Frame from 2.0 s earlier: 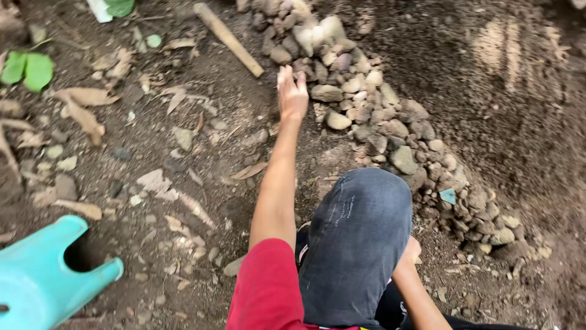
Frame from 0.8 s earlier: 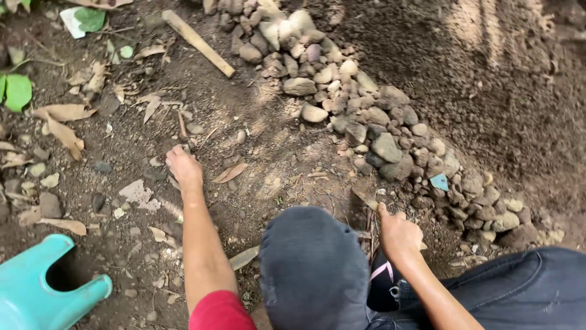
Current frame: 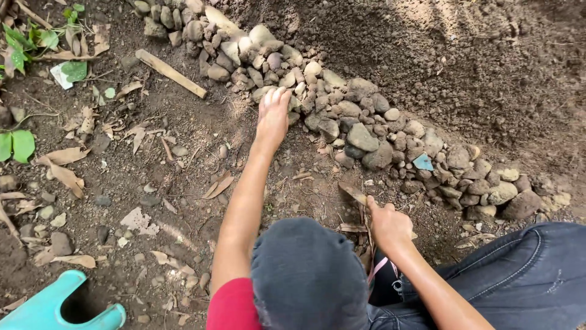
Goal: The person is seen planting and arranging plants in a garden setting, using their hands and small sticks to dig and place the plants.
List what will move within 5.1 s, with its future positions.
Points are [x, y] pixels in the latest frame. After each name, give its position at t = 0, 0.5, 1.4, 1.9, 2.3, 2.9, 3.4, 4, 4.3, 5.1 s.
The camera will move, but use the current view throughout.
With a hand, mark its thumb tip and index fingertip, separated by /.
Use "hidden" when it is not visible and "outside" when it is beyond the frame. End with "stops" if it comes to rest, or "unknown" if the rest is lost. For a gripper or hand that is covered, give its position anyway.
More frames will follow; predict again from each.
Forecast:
worn knife with wooden handle: [355, 193] [353, 196] [338, 188] [361, 192] [365, 195] [360, 190] [354, 190] stops
pale angular stone: [277, 92] [292, 101] stops
small oval pebble: [223, 151] [223, 151] [223, 151] [223, 151] [223, 151] [223, 151] [223, 151] [229, 158] [277, 141] hidden
left hand: [281, 114]/[287, 92] [258, 149]/[254, 143] [208, 270]/[200, 274] [256, 178]/[250, 175] [302, 120]/[304, 103] [290, 164]/[279, 151] [228, 177]/[225, 150] [238, 166]/[230, 160] [279, 139]/[272, 134] [319, 132]/[319, 124]
right hand: [379, 216]/[370, 196] [369, 222]/[369, 199] [334, 231]/[333, 210] [378, 208]/[377, 194] [392, 216]/[380, 196] [383, 207]/[381, 195] [376, 202]/[369, 191] [388, 206]/[368, 186] [389, 205]/[368, 184] [384, 209]/[367, 185]

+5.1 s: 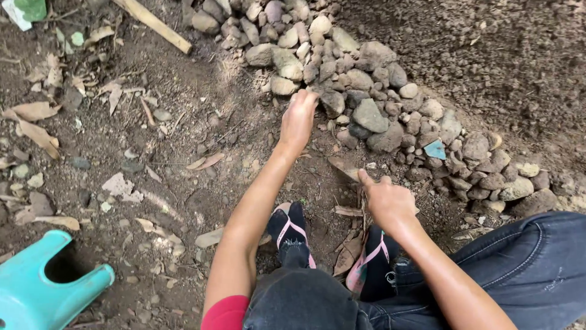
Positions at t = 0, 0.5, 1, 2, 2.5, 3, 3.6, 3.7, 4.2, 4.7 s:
worn knife with wooden handle: [348, 170] [342, 168] [341, 166] [341, 167] [336, 168] [325, 154] [313, 137] [311, 137] [310, 140] [303, 140]
dry brown leaf: [205, 162] [205, 162] [205, 162] [205, 162] [205, 162] [196, 194] stops
left hand: [313, 103]/[314, 93] [226, 160]/[214, 156] [201, 153]/[192, 152] [301, 119]/[290, 110] [260, 148]/[246, 143] [205, 201]/[186, 205] [200, 301]/[180, 306] [193, 306]/[172, 312] [130, 248]/[120, 251] [158, 191]/[143, 189]
right hand: [376, 196]/[361, 168] [363, 187]/[362, 171] [363, 184]/[362, 169] [358, 187]/[358, 170] [358, 186]/[356, 169] [347, 174]/[342, 161] [324, 153]/[324, 148] [321, 153]/[321, 145] [327, 158]/[320, 142] [312, 156]/[310, 138]

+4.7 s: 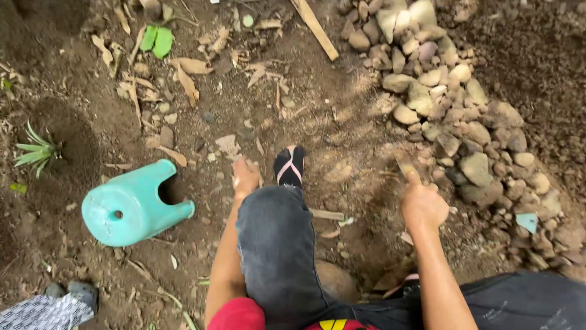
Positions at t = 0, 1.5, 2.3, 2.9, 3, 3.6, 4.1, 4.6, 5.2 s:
worn knife with wooden handle: [407, 169] [394, 160] [375, 146] [353, 129] [340, 126] [302, 117] [348, 81] outside [318, 71]
small dark stone: [198, 144] [203, 142] [122, 80] [317, 138] [316, 149] [319, 154] hidden hidden hidden
left hand: [255, 161]/[242, 155] [208, 151]/[200, 141] [129, 82]/[114, 73] [327, 142]/[324, 129] [329, 153]/[322, 138] [309, 146]/[312, 138] [271, 167]/[261, 155] [261, 217]/[260, 177] [239, 203]/[237, 171]
right hand: [411, 186]/[413, 169] [407, 181]/[405, 168] [391, 173]/[394, 170] [378, 164]/[380, 152] [369, 173]/[358, 148] [317, 170]/[324, 151] [341, 128]/[354, 114] [370, 44]/[385, 36] [327, 113]/[320, 84]

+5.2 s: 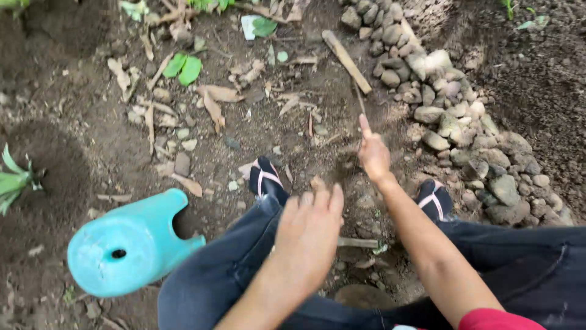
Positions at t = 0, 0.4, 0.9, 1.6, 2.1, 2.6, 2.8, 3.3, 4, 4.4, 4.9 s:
worn knife with wooden handle: [360, 103] [325, 138] [329, 165] [318, 138] [288, 122] [306, 127] [375, 111] [412, 80] [376, 124] [346, 161] [356, 159]
left hand: [336, 220]/[333, 186] [286, 185]/[272, 169] [292, 192]/[279, 173] [291, 195]/[278, 167] [301, 198]/[292, 165] [318, 196]/[308, 160] [332, 197]/[323, 161] [340, 198]/[332, 163] [344, 191]/[338, 157] [343, 191]/[330, 160] [323, 182]/[310, 156]
right hand: [365, 141]/[363, 114] [345, 165]/[342, 154] [334, 180]/[331, 173] [333, 154]/[335, 148] [314, 139]/[310, 128] [325, 144]/[328, 132] [378, 134]/[387, 121] [421, 108]/[424, 99] [382, 147]/[384, 148] [355, 180]/[360, 174] [366, 180]/[363, 168]

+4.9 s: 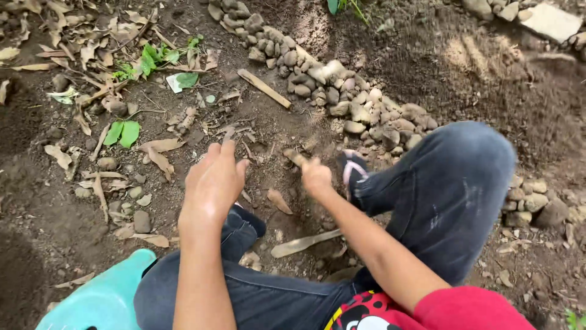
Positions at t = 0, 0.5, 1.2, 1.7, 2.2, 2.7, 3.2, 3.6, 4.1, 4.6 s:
worn knife with wooden handle: [295, 158] [291, 157] [287, 154] [283, 156] [208, 142] [189, 147] [175, 152] [169, 154] [171, 152] [194, 126]
left hand: [245, 161]/[229, 146] [205, 137]/[188, 116] [141, 212]/[137, 211] [151, 226]/[136, 228] [145, 229]/[131, 239] [137, 207]/[129, 205] [137, 209]/[126, 202] [133, 209]/[124, 202] [135, 208]/[127, 208] [140, 198]/[132, 200]
right hand: [309, 172]/[303, 163] [301, 163]/[303, 164] [300, 152]/[304, 153] [297, 156]/[297, 154] [222, 145]/[222, 141] [199, 142]/[202, 139] [186, 149]/[185, 145] [178, 149]/[179, 148] [176, 152]/[175, 154] [181, 158]/[186, 155]

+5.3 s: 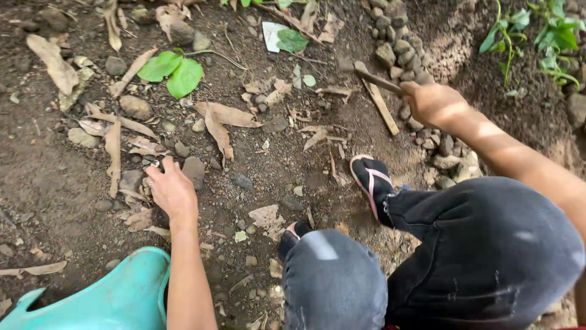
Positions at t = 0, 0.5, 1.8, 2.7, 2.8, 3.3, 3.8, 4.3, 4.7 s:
worn knife with wooden handle: [380, 82] [376, 114] [380, 108] [364, 99] [360, 101] [399, 52] [413, 49] [356, 126] [336, 152]
rounded gray-green stone: [161, 166] [168, 163] [214, 116] [325, 86] [314, 107] [391, 90] hidden hidden hidden
left hand: [177, 165]/[169, 160] [179, 164]/[171, 159] [219, 123]/[199, 108] [333, 91]/[322, 79] [318, 101]/[307, 92] [381, 97]/[363, 90] [300, 103]/[285, 100] [221, 161]/[210, 160] [280, 134]/[276, 121]
right hand: [408, 95]/[404, 89] [396, 133]/[393, 122] [386, 118]/[375, 125] [371, 123]/[367, 132] [371, 125]/[371, 130] [393, 91]/[385, 84] [409, 73]/[417, 70] [376, 143]/[374, 137] [363, 165]/[358, 154]

